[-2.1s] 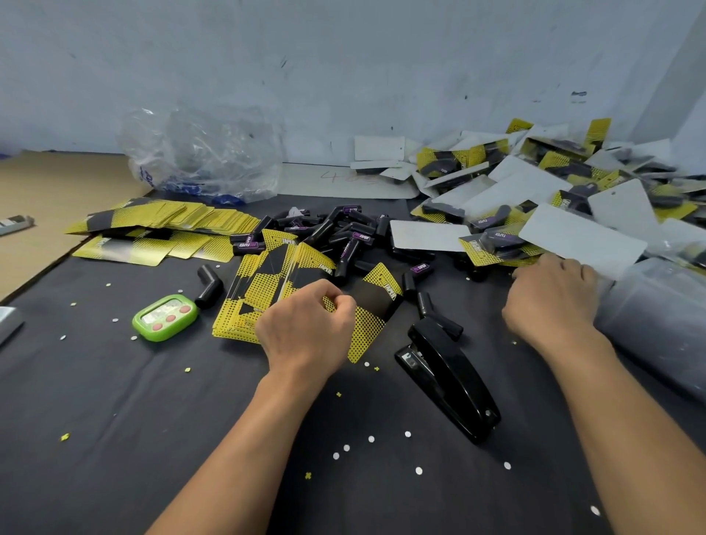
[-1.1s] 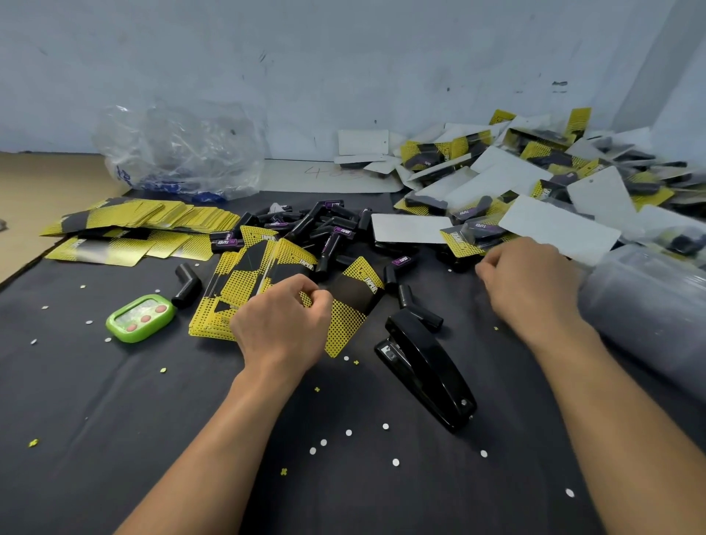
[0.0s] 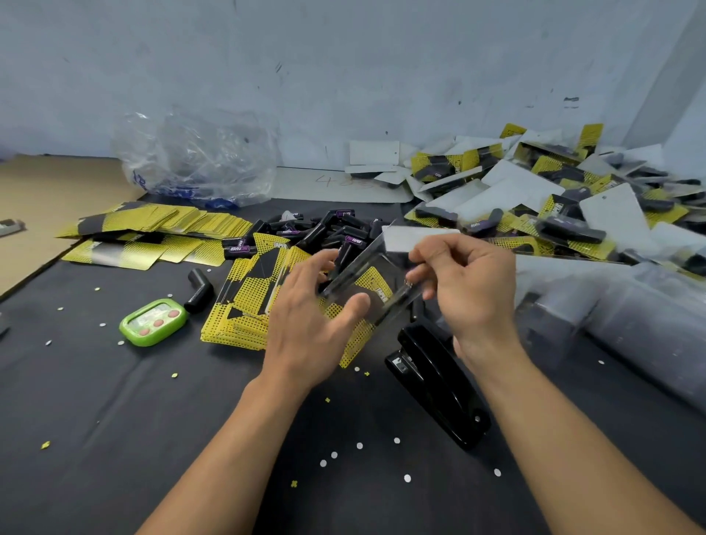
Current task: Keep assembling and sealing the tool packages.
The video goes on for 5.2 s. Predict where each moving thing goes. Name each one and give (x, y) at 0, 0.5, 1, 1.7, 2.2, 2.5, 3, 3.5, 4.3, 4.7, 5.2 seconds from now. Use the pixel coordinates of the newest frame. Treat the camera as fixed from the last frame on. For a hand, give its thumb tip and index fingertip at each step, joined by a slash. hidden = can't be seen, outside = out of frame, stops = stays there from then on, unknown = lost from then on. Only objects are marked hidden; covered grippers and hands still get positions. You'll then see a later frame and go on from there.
clear plastic blister shell: (371, 287) (369, 307) (340, 250) (339, 282) (364, 335) (359, 325) (366, 320) (364, 313) (362, 318) (363, 322) (345, 309)
black angled tool with purple label: hidden hidden hidden (417, 301) (364, 307) (362, 312) (363, 319) (390, 265) (373, 307) (373, 305) (346, 300)
left hand: (363, 295)/(341, 252) (352, 284)/(367, 286) (347, 290)/(348, 260) (319, 260)/(353, 264) (360, 289)/(383, 308) (360, 289)/(387, 303) (362, 297)/(376, 309) (356, 287)/(383, 300) (357, 287)/(387, 306) (360, 289)/(387, 306) (346, 284)/(379, 295)
right hand: (425, 239)/(416, 253) (405, 273)/(401, 277) (378, 279)/(375, 309) (416, 308)/(413, 290) (384, 311)/(351, 290) (378, 314)/(340, 296) (356, 320)/(345, 303) (406, 246)/(396, 247) (402, 253)/(410, 278) (384, 294)/(376, 281) (359, 287)/(358, 275)

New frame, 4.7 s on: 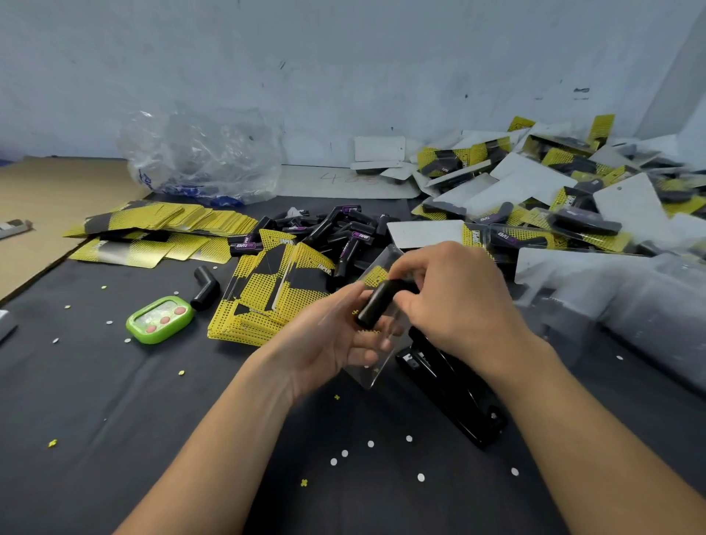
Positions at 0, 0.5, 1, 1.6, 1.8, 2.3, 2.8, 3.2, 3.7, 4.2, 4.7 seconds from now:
clear plastic blister shell: (373, 318) (354, 304) (337, 295) (295, 271) (294, 271) (295, 272) (313, 267) (313, 274) (296, 261) (314, 259) (315, 258)
black angled tool with purple label: (383, 300) (355, 295) (345, 285) (294, 260) (294, 262) (297, 262) (312, 266) (311, 272) (295, 254) (310, 259) (312, 256)
yellow and black backing card: (379, 300) (379, 300) (379, 300) (360, 308) (360, 305) (368, 305) (368, 311) (368, 317) (367, 258) (380, 353) (383, 338)
left hand: (370, 283)/(397, 301) (355, 278)/(389, 289) (337, 270)/(380, 282) (276, 260)/(313, 254) (279, 259)/(318, 255) (276, 258)/(316, 251) (298, 261)/(337, 257) (295, 263)/(336, 262) (284, 263)/(307, 240) (294, 261)/(329, 251) (303, 257)/(335, 251)
right hand: (394, 289)/(386, 275) (368, 281)/(367, 269) (411, 258)/(404, 253) (342, 348)/(361, 307) (346, 341)/(355, 323) (352, 338)/(363, 344) (334, 296)/(334, 266) (357, 318)/(346, 299) (383, 249)/(383, 242) (345, 313)/(351, 312) (380, 272)/(377, 313)

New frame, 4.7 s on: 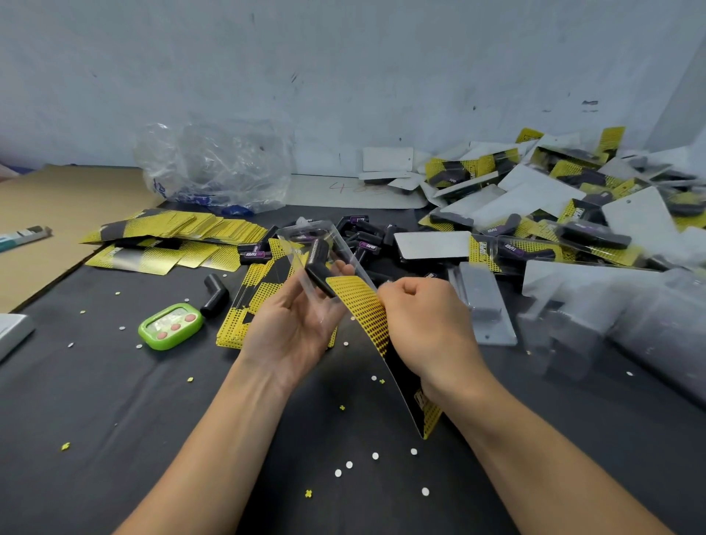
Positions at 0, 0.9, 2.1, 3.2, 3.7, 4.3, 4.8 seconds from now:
clear plastic blister shell: (323, 268) (337, 254) (351, 253) (335, 271) (337, 258) (341, 256) (346, 258)
black angled tool with purple label: (320, 266) (331, 248) (352, 253) (330, 266) (333, 252) (338, 252) (344, 254)
yellow and black backing card: (388, 351) (381, 348) (400, 338) (366, 319) (381, 313) stops
left hand: (311, 267)/(342, 261) (315, 260)/(343, 261) (353, 300)/(347, 277) (326, 293)/(312, 266) (332, 291)/(314, 253) (341, 287)/(323, 255) (348, 287)/(332, 272)
right hand: (387, 283)/(383, 324) (372, 291)/(369, 298) (380, 284)/(397, 292) (375, 357)/(346, 297) (365, 317)/(381, 279) (357, 319)/(371, 268) (360, 328)/(376, 270)

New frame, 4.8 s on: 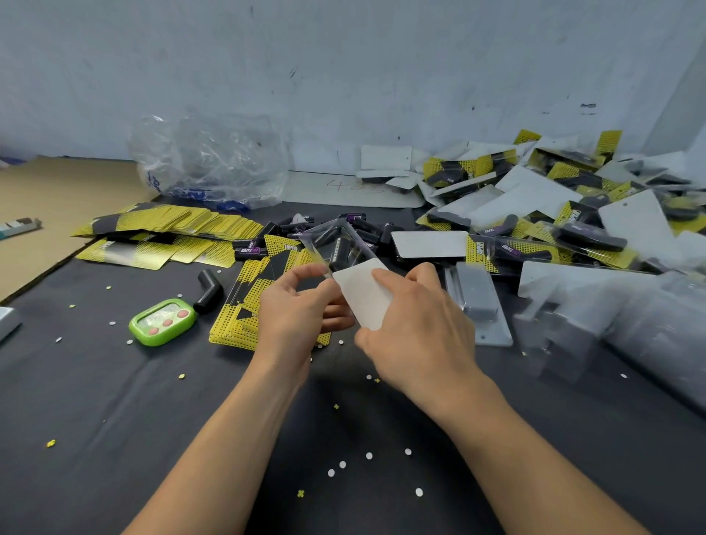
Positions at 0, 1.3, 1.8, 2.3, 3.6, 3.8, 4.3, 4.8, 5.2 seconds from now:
clear plastic blister shell: (342, 256) (336, 287) (335, 314) (346, 324) (347, 328) (353, 326) (350, 305) (327, 305) (334, 310)
black angled tool with purple label: (341, 252) (332, 283) (332, 302) hidden hidden hidden hidden (330, 287) (331, 291)
yellow and black backing card: (381, 311) (347, 376) (332, 388) (340, 366) (347, 328) (353, 326) (346, 305) (327, 305) (334, 310)
left hand: (344, 285)/(328, 270) (312, 305)/(307, 317) (309, 335)/(308, 340) (322, 368)/(328, 330) (323, 327)/(321, 330) (329, 324)/(324, 327) (355, 305)/(336, 303) (331, 309)/(331, 307) (326, 301)/(326, 294)
right hand: (355, 326)/(373, 268) (345, 331)/(329, 329) (323, 367)/(329, 342) (347, 356)/(340, 343) (339, 372)/(332, 346) (344, 367)/(336, 347) (354, 355)/(368, 294) (334, 343)/(365, 305) (354, 347)/(358, 326)

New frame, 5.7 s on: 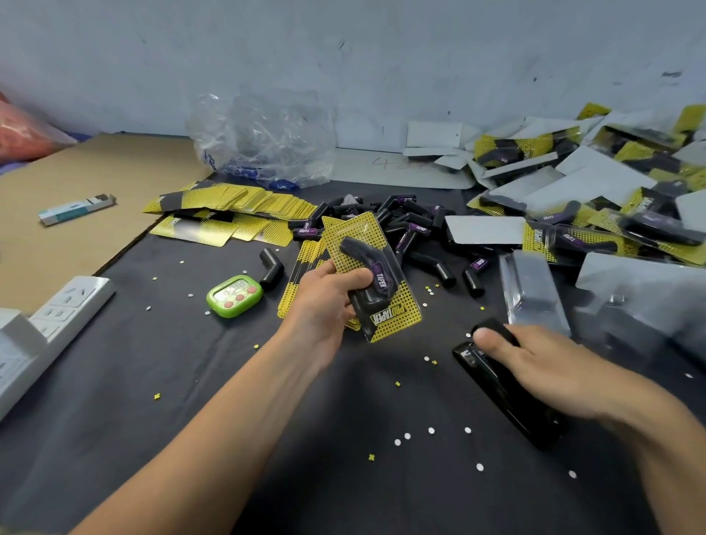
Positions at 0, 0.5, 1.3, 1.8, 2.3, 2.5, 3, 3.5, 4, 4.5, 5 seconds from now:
clear plastic blister shell: (372, 278) (374, 274) (395, 261) (393, 265) (398, 270) (401, 275) (383, 272) (435, 246) hidden hidden hidden
black angled tool with purple label: (371, 263) (372, 262) (388, 254) (389, 254) (390, 257) (395, 263) (378, 257) (437, 237) hidden hidden hidden
yellow and black backing card: (372, 278) (374, 274) (395, 261) (393, 265) (398, 270) (401, 275) (383, 272) (435, 246) hidden hidden hidden
black stapler: (510, 382) (449, 350) (433, 370) (434, 371) (436, 376) (439, 377) (457, 379) stops
stack of yellow and black cards: (312, 276) (312, 276) (312, 276) (312, 276) (312, 276) (312, 276) (312, 276) (312, 276) (349, 275) (333, 279) (335, 270)
left hand: (372, 279)/(354, 264) (371, 275)/(364, 261) (384, 266)/(393, 250) (387, 267)/(393, 250) (391, 269)/(394, 252) (390, 273)/(394, 258) (376, 266)/(379, 252) (393, 252)/(395, 245) (365, 289)/(360, 259) (376, 298)/(362, 264) (376, 299)/(360, 268)
right hand: (474, 326)/(503, 367) (412, 383)/(430, 288) (404, 368)/(405, 322) (404, 360)/(408, 318) (398, 352)/(411, 320) (399, 347)/(412, 323) (421, 335)/(421, 329) (438, 294)/(436, 300) (449, 288)/(442, 285) (418, 305)/(418, 289) (420, 310)/(419, 288)

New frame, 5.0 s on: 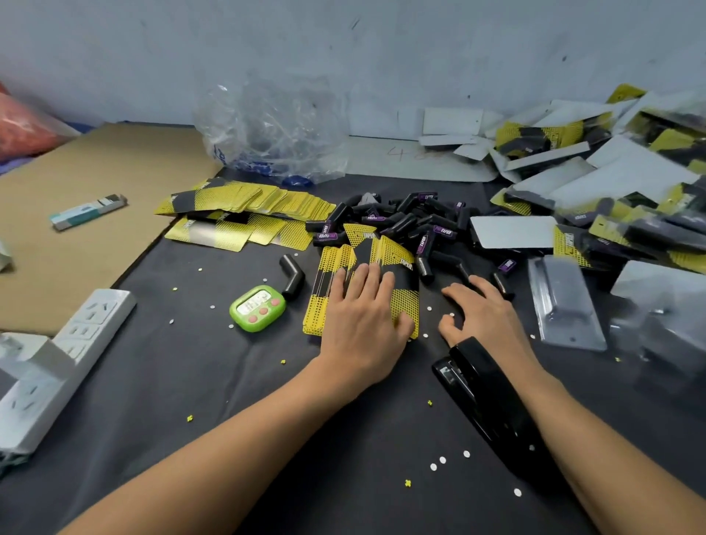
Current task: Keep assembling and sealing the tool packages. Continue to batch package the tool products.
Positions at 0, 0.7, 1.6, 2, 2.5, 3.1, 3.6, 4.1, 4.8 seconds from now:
clear plastic blister shell: (566, 302) (566, 302) (566, 302) (566, 302) (566, 302) (566, 302) (571, 316) (579, 307) (534, 316)
sealed tool package with white back: (514, 232) (514, 232) (514, 232) (509, 233) (514, 266) hidden hidden hidden hidden
left hand: (403, 311)/(384, 276) (410, 266)/(387, 245) (397, 243)/(369, 205) (422, 284)/(405, 246) (421, 284)/(404, 248) (421, 285)/(405, 248) (420, 286)/(401, 250) (401, 259)/(398, 248) (546, 286)/(514, 259)
right hand: (446, 318)/(444, 294) (424, 272)/(428, 235) (469, 270)/(466, 240) (503, 255)/(509, 228) (537, 238)/(524, 254) (551, 262)/(546, 261) (526, 305)/(551, 271) (559, 279)/(561, 262) (552, 278)/(544, 276)

